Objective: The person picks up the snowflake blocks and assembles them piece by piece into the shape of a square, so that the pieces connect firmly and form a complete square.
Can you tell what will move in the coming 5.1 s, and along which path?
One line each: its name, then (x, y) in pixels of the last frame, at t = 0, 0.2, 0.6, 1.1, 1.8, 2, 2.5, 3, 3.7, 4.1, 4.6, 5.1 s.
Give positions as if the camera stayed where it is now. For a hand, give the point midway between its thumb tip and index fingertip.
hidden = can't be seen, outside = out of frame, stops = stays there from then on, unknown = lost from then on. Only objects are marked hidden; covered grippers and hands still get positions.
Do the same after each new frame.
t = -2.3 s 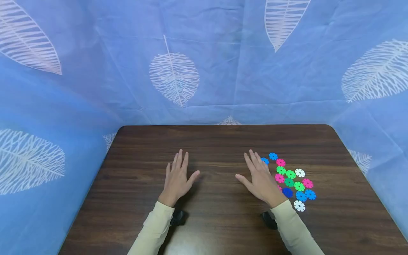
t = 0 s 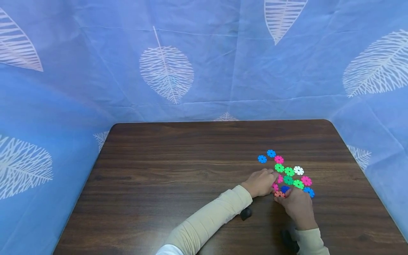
pink snowflake block: (275, 187) (274, 187) (266, 187) (236, 177) (213, 170) (212, 170) (211, 172) (212, 170) (215, 170) (215, 171) (205, 172) (201, 168)
red snowflake block: (280, 194) (279, 193) (276, 190) (263, 180) (230, 169) (226, 170) (222, 171) (221, 171) (224, 171) (223, 171) (213, 171) (207, 166)
left hand: (281, 185) (279, 186) (271, 189) (243, 177) (220, 170) (219, 171) (218, 173) (219, 171) (224, 172) (223, 172) (222, 172) (216, 167)
right hand: (286, 202) (285, 199) (283, 191) (268, 179) (236, 167) (232, 167) (227, 168) (226, 168) (229, 169) (228, 169) (230, 172) (263, 162)

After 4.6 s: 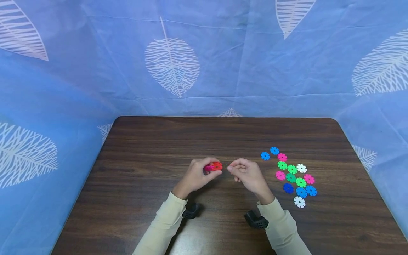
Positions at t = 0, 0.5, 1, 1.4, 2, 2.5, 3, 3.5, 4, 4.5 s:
pink snowflake block: (209, 168) (205, 163) (203, 163) (202, 163) (202, 162) (203, 162) (204, 163) stops
red snowflake block: (217, 166) (210, 162) (208, 162) (208, 162) (208, 160) (208, 160) (210, 161) stops
blue snowflake block: (265, 156) (265, 156) (264, 155) (264, 156) (264, 156) (249, 155) (229, 158) (221, 162) stops
left hand: (225, 168) (220, 163) (218, 163) (217, 162) (217, 161) (216, 162) (219, 162) (220, 164) stops
right hand: (234, 168) (266, 159) (271, 153) (269, 154) (269, 154) (253, 155) (233, 159) (226, 165) stops

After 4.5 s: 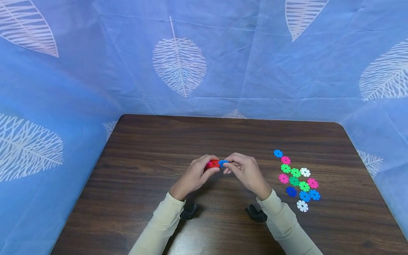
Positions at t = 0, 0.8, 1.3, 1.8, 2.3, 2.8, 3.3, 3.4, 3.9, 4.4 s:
pink snowflake block: (208, 165) (205, 162) (200, 165) (197, 166) hidden hidden hidden hidden hidden hidden
red snowflake block: (214, 164) (211, 160) (207, 165) (203, 166) stops
blue snowflake block: (223, 163) (219, 161) (216, 163) (211, 166) (210, 161) (210, 160) (213, 162) stops
blue snowflake block: (278, 154) (278, 154) (278, 154) (278, 152) (278, 152) (263, 150) (240, 157) (236, 158) (226, 161) (223, 162)
left hand: (224, 166) (220, 162) (218, 166) (215, 167) (215, 164) (215, 162) (218, 163) (218, 162) (219, 164) (220, 165)
right hand: (227, 166) (237, 163) (279, 150) (284, 153) (283, 153) (269, 150) (246, 155) (242, 157) (231, 160) (228, 160)

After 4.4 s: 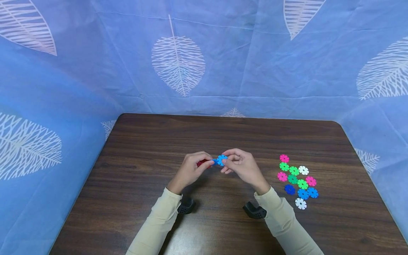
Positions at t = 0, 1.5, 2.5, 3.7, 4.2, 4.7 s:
blue snowflake block: (222, 160) (219, 165) (215, 166) stops
pink snowflake block: (284, 158) (284, 158) (284, 156) (280, 153) (258, 154) (232, 162)
right hand: (227, 158) (224, 164) (286, 155) (286, 151) (263, 153) (238, 163)

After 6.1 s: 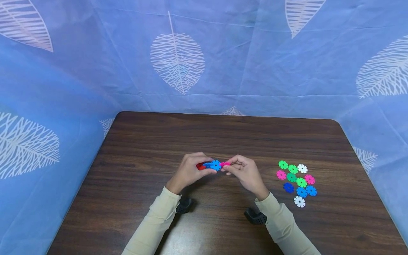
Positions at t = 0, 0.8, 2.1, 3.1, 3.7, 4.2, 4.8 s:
pink snowflake block: hidden hidden (199, 184) (193, 184) (196, 186) (206, 188) (208, 189)
red snowflake block: (201, 166) (203, 167) hidden hidden (198, 179) (206, 180) (208, 182)
blue snowflake block: (208, 165) (209, 165) hidden (202, 172) (202, 172) (207, 172) (208, 172)
blue snowflake block: (216, 165) (217, 164) (203, 163) hidden hidden (207, 163) (209, 164)
pink snowflake block: (225, 164) (225, 161) (207, 154) (205, 158) (205, 158) (208, 156) (210, 156)
green snowflake block: (283, 164) (283, 164) hidden (284, 163) (279, 159) (259, 154) (230, 158)
left hand: (220, 168) (221, 168) (215, 160) (211, 158) stops
right hand: (230, 166) (230, 164) (271, 159) (288, 164) (283, 158) (264, 155) (234, 159)

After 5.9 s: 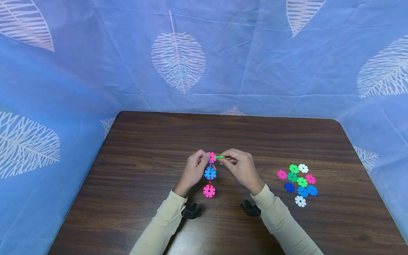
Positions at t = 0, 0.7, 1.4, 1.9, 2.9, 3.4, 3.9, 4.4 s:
pink snowflake block: (209, 191) (213, 191) (212, 190) (203, 185) (199, 185) (199, 185) (203, 186) (204, 186)
red snowflake block: (210, 183) (213, 182) (212, 182) (203, 177) (199, 177) hidden hidden hidden
blue snowflake block: (210, 174) (213, 174) (214, 174) (204, 170) (202, 169) (202, 169) (207, 170) (209, 172)
pink snowflake block: (212, 157) (215, 157) (211, 157) (200, 153) (200, 154) (200, 153) (205, 153) (207, 155)
green snowflake block: (221, 157) (222, 158) (221, 158) (211, 153) (209, 154) (209, 153) (214, 154) (216, 156)
pink snowflake block: (282, 175) (282, 175) (282, 175) (282, 175) (281, 171) (260, 161) (237, 157) (226, 156)
left hand: (215, 158) (219, 158) (223, 157) (213, 152) (211, 151) (210, 151) (215, 152) (218, 154)
right hand: (224, 159) (225, 159) (230, 159) (282, 165) (286, 171) (264, 160) (242, 155) (231, 154)

